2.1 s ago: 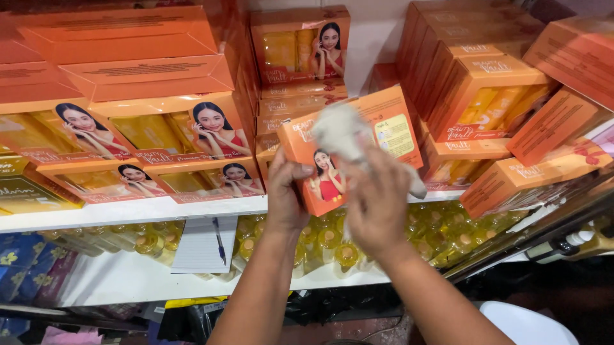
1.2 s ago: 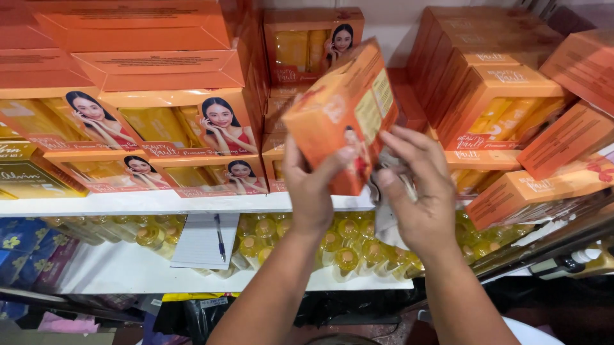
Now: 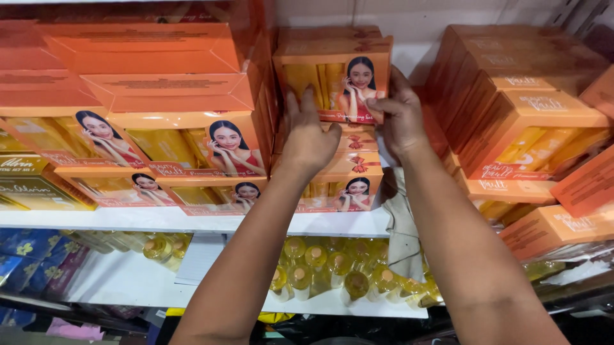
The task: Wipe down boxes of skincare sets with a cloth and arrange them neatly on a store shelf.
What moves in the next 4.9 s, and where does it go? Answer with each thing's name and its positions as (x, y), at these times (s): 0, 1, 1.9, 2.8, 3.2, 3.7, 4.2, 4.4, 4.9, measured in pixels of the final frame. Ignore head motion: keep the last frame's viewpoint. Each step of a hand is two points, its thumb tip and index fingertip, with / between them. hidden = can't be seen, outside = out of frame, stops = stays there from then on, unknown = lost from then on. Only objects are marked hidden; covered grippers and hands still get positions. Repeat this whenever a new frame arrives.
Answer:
orange skincare set box: (602, 91) (602, 91) (602, 91) (602, 91) (602, 91) outside (612, 59) (538, 70) (397, 101)
left hand: (336, 127)/(306, 86) (332, 135)/(300, 91) (378, 128)/(359, 82) (512, 153)/(522, 78) (579, 154)/(598, 67) (606, 173)/(601, 82) (610, 173)/(560, 94) (570, 164)/(556, 111) (400, 150)/(400, 130)
right hand: (370, 104)/(378, 60) (338, 137)/(364, 81) (389, 144)/(395, 90) (552, 167)/(569, 112) outside outside outside outside (432, 197)/(469, 156)

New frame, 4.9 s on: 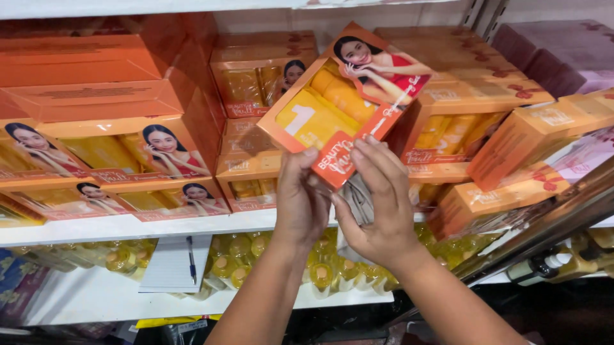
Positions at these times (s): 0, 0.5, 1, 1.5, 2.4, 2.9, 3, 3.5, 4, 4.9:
orange skincare set box: (345, 103) (305, 137) (321, 169) (335, 187) (343, 200) (322, 170) (327, 167) (346, 164) (328, 169) (320, 197)
pale grey cleaning cloth: (357, 211) (338, 206) (353, 175) (343, 152) (336, 174) (362, 173) (366, 164) (317, 197) (303, 189) (275, 167)
left hand: (308, 152)/(313, 133) (236, 171)/(236, 152) (230, 170)/(247, 163) (251, 182)/(265, 167) (266, 200)/(272, 177) (219, 169)/(247, 161) (225, 170)/(255, 162) (240, 176)/(276, 168) (227, 178)/(246, 168) (276, 211)/(275, 182)
right hand: (337, 193)/(350, 155) (343, 195)/(349, 170) (364, 191)/(368, 164) (332, 176)/(334, 146) (326, 154)/(326, 150) (356, 176)/(365, 157) (352, 184)/(365, 164) (312, 219)/(312, 213) (309, 213)/(307, 209) (283, 177)/(270, 159)

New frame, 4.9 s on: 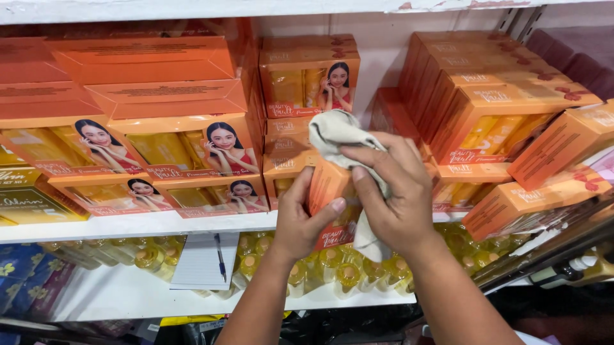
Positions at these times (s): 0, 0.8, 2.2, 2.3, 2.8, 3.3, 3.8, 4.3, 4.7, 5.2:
orange skincare set box: (343, 196) (348, 169) (353, 159) (346, 170) (321, 164) (327, 162) (337, 135) (368, 117) (335, 102) (316, 92)
pale grey cleaning cloth: (353, 158) (433, 238) (316, 180) (322, 163) (407, 157) (381, 214) stops
left hand: (341, 202)/(334, 176) (270, 158)/(297, 150) (269, 164)/(315, 151) (271, 163)/(312, 147) (249, 166)/(295, 145) (266, 169)/(306, 150) (318, 179)/(309, 124) (364, 175)/(335, 127) (304, 145)/(285, 121) (308, 136)/(283, 104)
right hand: (357, 168)/(348, 151) (422, 186)/(402, 159) (315, 225)/(303, 198) (324, 202)/(311, 175) (403, 174)/(405, 153) (385, 182)/(385, 171) (360, 207)/(374, 163) (385, 148)/(421, 125) (367, 116)/(382, 91) (348, 96)/(358, 76)

